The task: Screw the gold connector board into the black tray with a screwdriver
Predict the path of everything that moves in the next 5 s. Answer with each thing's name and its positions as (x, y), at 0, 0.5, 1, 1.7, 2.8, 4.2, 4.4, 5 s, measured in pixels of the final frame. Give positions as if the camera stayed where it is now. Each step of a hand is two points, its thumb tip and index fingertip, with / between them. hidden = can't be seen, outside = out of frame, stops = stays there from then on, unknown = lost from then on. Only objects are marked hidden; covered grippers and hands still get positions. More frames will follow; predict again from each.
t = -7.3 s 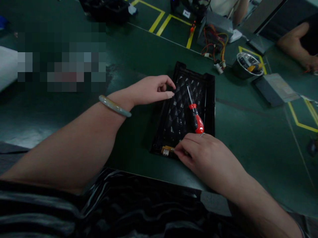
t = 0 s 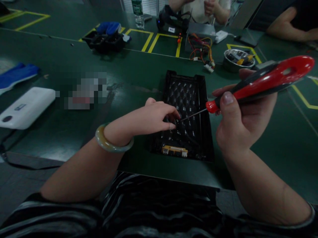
red and black screwdriver: (246, 91) (257, 90) (264, 92) (236, 90) (280, 88) (283, 88) (284, 89) (289, 105)
left hand: (176, 126)/(178, 120) (178, 124)/(180, 124) (181, 125)/(184, 125) (179, 126)/(181, 127) (187, 133)/(188, 135) (188, 143)/(184, 144) (188, 144)/(184, 145) (186, 142)/(183, 140)
right hand: (221, 99)/(249, 78) (237, 100)/(263, 76) (245, 104)/(282, 75) (213, 104)/(237, 82) (274, 99)/(288, 74) (268, 103)/(285, 73) (273, 103)/(281, 73) (272, 121)/(293, 86)

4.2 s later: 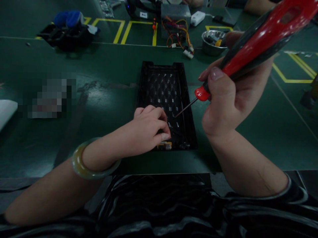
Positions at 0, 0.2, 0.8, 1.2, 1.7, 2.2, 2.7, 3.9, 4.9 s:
red and black screwdriver: (238, 58) (239, 58) (238, 75) (212, 83) (210, 87) (235, 86) (188, 84) hidden hidden
left hand: (169, 135)/(167, 137) (170, 136)/(168, 137) (168, 134)/(166, 133) (167, 134)/(167, 133) (166, 135)/(170, 133) (166, 136)/(169, 138) (145, 100)/(142, 100) (166, 114)/(170, 110) (171, 132)/(174, 132)
right hand: (224, 77)/(241, 40) (228, 77)/(237, 41) (227, 96)/(239, 51) (184, 114)/(191, 87) (183, 122)/(188, 115) unknown

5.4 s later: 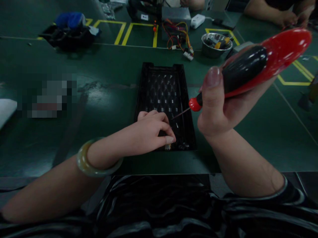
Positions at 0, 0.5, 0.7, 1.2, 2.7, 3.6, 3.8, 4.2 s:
red and black screwdriver: (238, 75) (247, 102) (241, 103) (242, 88) (222, 77) (204, 65) (166, 87) (162, 103)
gold connector board: (165, 147) (165, 146) (164, 146) (167, 148) (168, 148) (157, 145) stops
left hand: (173, 139)/(172, 141) (176, 139)/(171, 138) (174, 134)/(172, 137) (172, 142)/(174, 140) (175, 144)/(174, 140) (172, 131)/(172, 130) (162, 113)/(159, 116) (146, 95)/(146, 87)

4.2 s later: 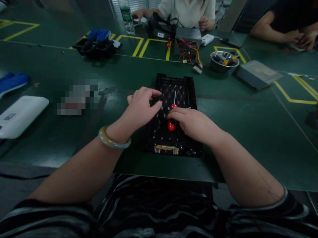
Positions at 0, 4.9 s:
left hand: (160, 103)/(160, 96) (157, 95)/(156, 95)

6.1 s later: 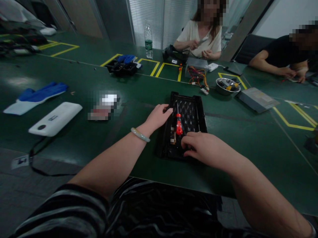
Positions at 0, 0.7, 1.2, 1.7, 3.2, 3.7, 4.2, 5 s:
gold connector board: (173, 136) (173, 136) (173, 136) (173, 136) (189, 135) (183, 138) (183, 128) (183, 154)
left hand: (172, 109)/(169, 106) (171, 109)/(168, 106) (172, 109)/(169, 106) (173, 122)/(173, 115) (182, 131)/(187, 126) (186, 131)/(190, 127) (181, 124)/(187, 124) (183, 163)/(180, 153)
right hand: (186, 154)/(185, 151) (186, 140)/(184, 141) (174, 150)/(171, 150) (192, 134)/(187, 132) (187, 127)/(186, 122) (188, 132)/(187, 130) (188, 127)/(188, 129) (190, 126)/(189, 125)

